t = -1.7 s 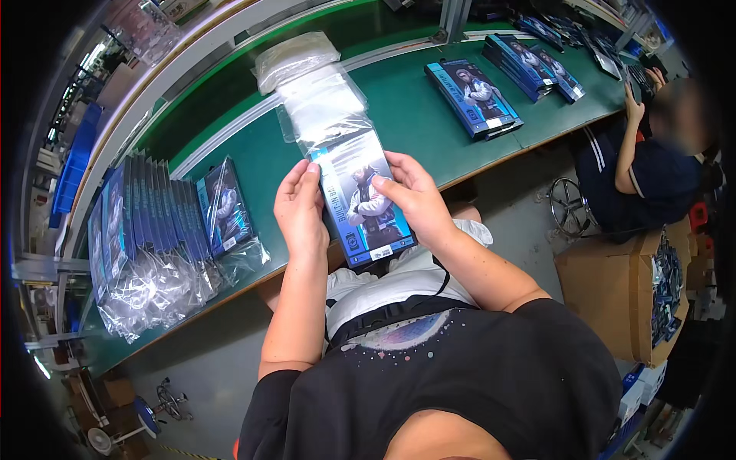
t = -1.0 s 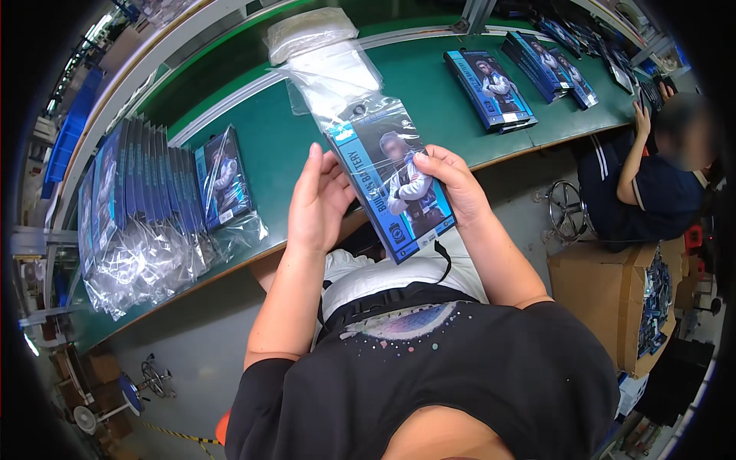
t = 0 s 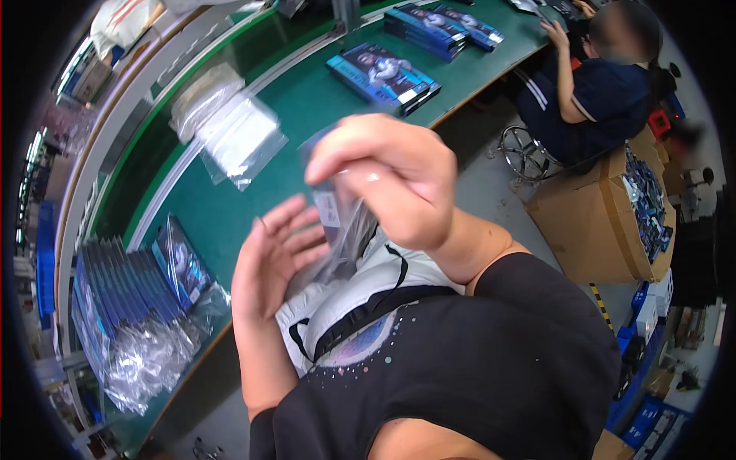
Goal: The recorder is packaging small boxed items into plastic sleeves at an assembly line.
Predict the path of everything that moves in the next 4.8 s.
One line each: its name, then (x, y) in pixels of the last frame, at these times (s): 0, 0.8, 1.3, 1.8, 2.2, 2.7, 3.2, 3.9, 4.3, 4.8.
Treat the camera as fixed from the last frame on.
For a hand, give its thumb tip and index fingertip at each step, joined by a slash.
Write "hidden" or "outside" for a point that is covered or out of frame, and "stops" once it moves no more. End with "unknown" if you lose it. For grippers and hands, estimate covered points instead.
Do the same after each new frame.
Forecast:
blue battery box: (339, 205) (241, 185) (183, 241) (173, 257) stops
clear plastic sleeve: (342, 224) (238, 213) (190, 252) (178, 272) stops
blue battery box: (383, 76) (383, 76) (383, 76) (372, 76) (380, 73) (327, 150) (294, 200) (292, 200) (285, 199) (290, 204)
left hand: (253, 219)/(300, 202) (201, 243)/(213, 218) (202, 264)/(172, 245) (246, 185)/(245, 168) (244, 176)/(238, 165) (236, 177)/(237, 173) (220, 184)/(222, 182) (224, 190)/(226, 185) (223, 204)/(224, 191) (234, 205)/(231, 180)
right hand: (349, 161)/(320, 171) (295, 264)/(291, 275) (292, 253)/(293, 258) (357, 93)/(396, 66) (352, 100)/(380, 61) (323, 131)/(302, 157) (293, 177)/(271, 169) (287, 179)/(265, 167) (283, 179)/(268, 155) (290, 182)/(281, 163)

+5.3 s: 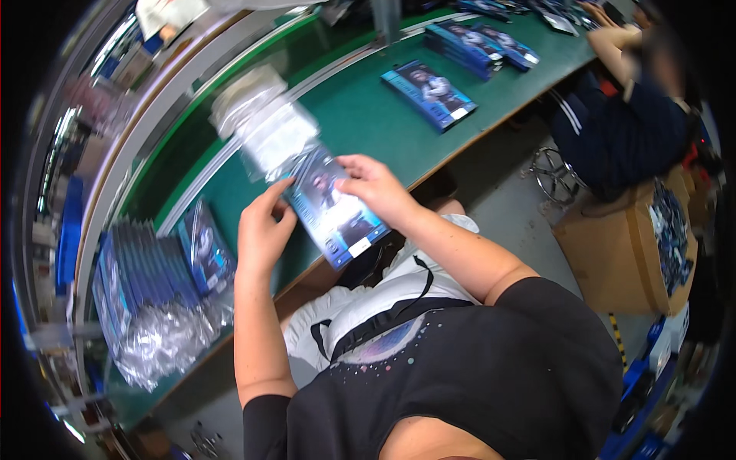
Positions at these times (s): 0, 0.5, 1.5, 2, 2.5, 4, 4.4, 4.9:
blue battery box: (333, 208) (340, 234) (351, 220) (298, 187) (267, 182) (205, 248) stops
clear plastic sleeve: (290, 152) (292, 179) (369, 236) (305, 209) (280, 202) (210, 264) stops
blue battery box: (429, 94) (429, 94) (429, 94) (429, 94) (429, 94) (373, 160) (341, 210) (328, 219)
left hand: (288, 211)/(290, 180) (282, 199)/(305, 187) (277, 205)/(338, 195) (260, 223)/(282, 198) (238, 232)/(254, 200) (290, 186)/(285, 181) (276, 192)/(275, 189) (282, 199)/(284, 189)
right hand: (337, 183)/(332, 163) (348, 212)/(339, 193) (361, 182)/(336, 180) (362, 156)/(349, 175) (333, 277)/(330, 289) (371, 175)/(373, 139) (341, 184)/(328, 186) (320, 199)/(300, 187)

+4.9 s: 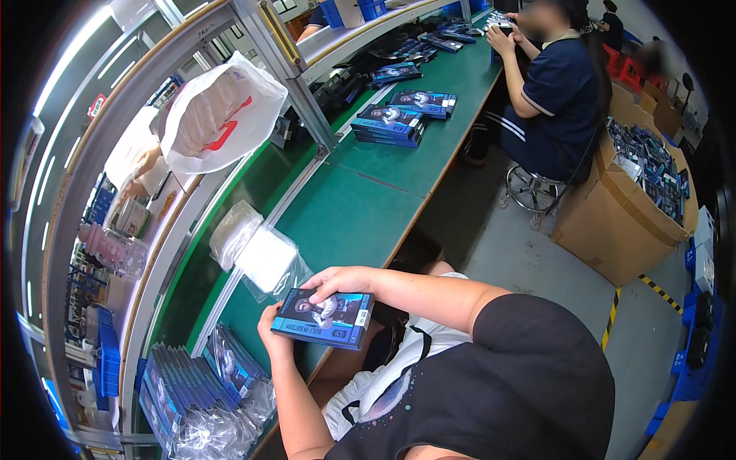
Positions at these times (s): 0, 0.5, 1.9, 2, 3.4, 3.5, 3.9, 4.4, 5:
blue battery box: (323, 317) (332, 318) (323, 318) (321, 318) (329, 320) (333, 335) (333, 339) (278, 314) (340, 302)
clear plastic sleeve: (276, 268) (278, 271) (266, 273) (266, 273) (271, 275) (266, 306) (288, 315) (268, 305) (336, 310)
left hand: (287, 310)/(286, 302) (290, 307)/(289, 303) (292, 301)/(287, 294) (292, 302)/(286, 294) (280, 323)/(278, 310) (278, 323)/(289, 310) (288, 326)/(298, 313) (277, 331)/(285, 311) (283, 339)/(301, 321)
right hand: (313, 303)/(297, 297) (321, 301)/(311, 303) (319, 296)/(304, 298) (316, 295)/(302, 297) (323, 311)/(321, 298) (321, 321)/(312, 305) (321, 319)/(312, 304) (324, 340)/(286, 273) (316, 381)/(283, 363)

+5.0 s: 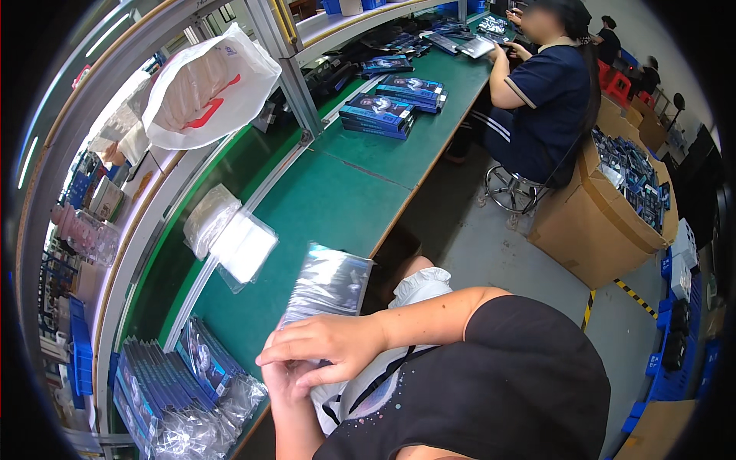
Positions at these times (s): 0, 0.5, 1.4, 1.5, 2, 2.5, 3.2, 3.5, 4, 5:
blue battery box: (325, 294) (199, 350) (198, 356) stops
clear plastic sleeve: (321, 304) (212, 363) (210, 369) stops
stack of blue battery boxes: (377, 116) (377, 116) (377, 116) (375, 119) (327, 196) (311, 229) (310, 246) (313, 182) (336, 183) (336, 183)
stack of blue battery boxes: (411, 93) (411, 93) (409, 100) (406, 102) (355, 161) (352, 186) (305, 229) (328, 161) (348, 156) (345, 167)
blue battery box: hidden hidden hidden hidden hidden hidden hidden hidden (352, 148) (342, 255)
left hand: (263, 333)/(282, 314) (215, 357)/(189, 345) (342, 272)/(324, 250) unknown
right hand: (303, 380)/(267, 361) (324, 283)/(317, 276) (413, 97)/(425, 83) (409, 102)/(424, 96) (360, 166)/(374, 157) (348, 191)/(347, 183) (301, 235)/(308, 230) (328, 168)/(332, 165) (329, 158)/(350, 116) (351, 222)/(316, 254)

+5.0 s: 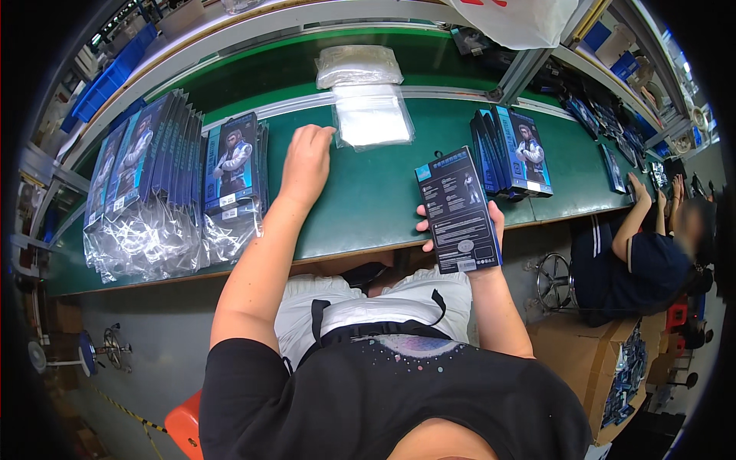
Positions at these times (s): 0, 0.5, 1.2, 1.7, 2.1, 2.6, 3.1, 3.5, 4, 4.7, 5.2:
blue battery box: (458, 210) (457, 211) (458, 214) (421, 244) (358, 236) (363, 244) (374, 260) (377, 262) (342, 223) (385, 192) (385, 199)
clear plastic sleeve: (371, 117) (372, 115) (358, 145) (349, 155) (348, 151) (355, 159) (364, 170) (366, 180) (341, 171) (392, 207) (374, 232)
left hand: (330, 142)/(333, 131) (333, 136)/(341, 127) (320, 173)/(345, 162) (335, 194)/(336, 188) (322, 177)/(323, 176) (313, 197)/(323, 188) (328, 226)/(346, 212) (335, 233)/(348, 218) (318, 185)/(339, 183) (346, 214)/(380, 228) (344, 251)/(369, 200)
right hand: (494, 199)/(437, 187) (498, 198)/(438, 184) (493, 200)/(440, 186) (430, 229)/(400, 225) (381, 218)/(362, 198) (376, 228)/(381, 190) (386, 248)/(388, 209) (389, 249)/(397, 209) (373, 278)/(391, 221) (390, 277)/(388, 281) (370, 315)/(352, 289)

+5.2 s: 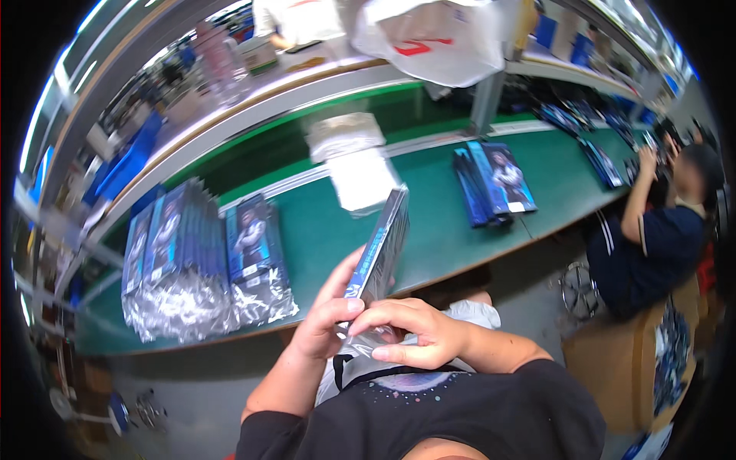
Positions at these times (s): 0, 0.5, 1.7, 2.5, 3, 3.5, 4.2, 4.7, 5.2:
blue battery box: (379, 253) (252, 240) stops
clear plastic sleeve: (373, 282) (258, 262) stops
blue battery box: (506, 177) (506, 177) (425, 226) (395, 216) (390, 232) (392, 237) (381, 285) (424, 210) (288, 220)
clear plastic sleeve: hidden hidden (359, 184) (361, 172) (362, 172) (361, 179) (348, 236) (416, 230) (284, 234)
left hand: (348, 300)/(367, 256) (286, 240)/(261, 211) (365, 211)/(363, 206) (361, 202)/(362, 198) (347, 199)/(349, 198) (347, 212)/(354, 198) (351, 248)/(358, 241) (384, 269)/(407, 256) (285, 282)/(284, 262)
right hand: (379, 351)/(359, 330) (463, 234)/(455, 226) (433, 204)/(401, 225) (401, 194)/(385, 195) (394, 210)/(378, 201) (402, 219)/(399, 195) (389, 265)/(395, 274) (429, 246)/(425, 215) (372, 332)/(351, 266)

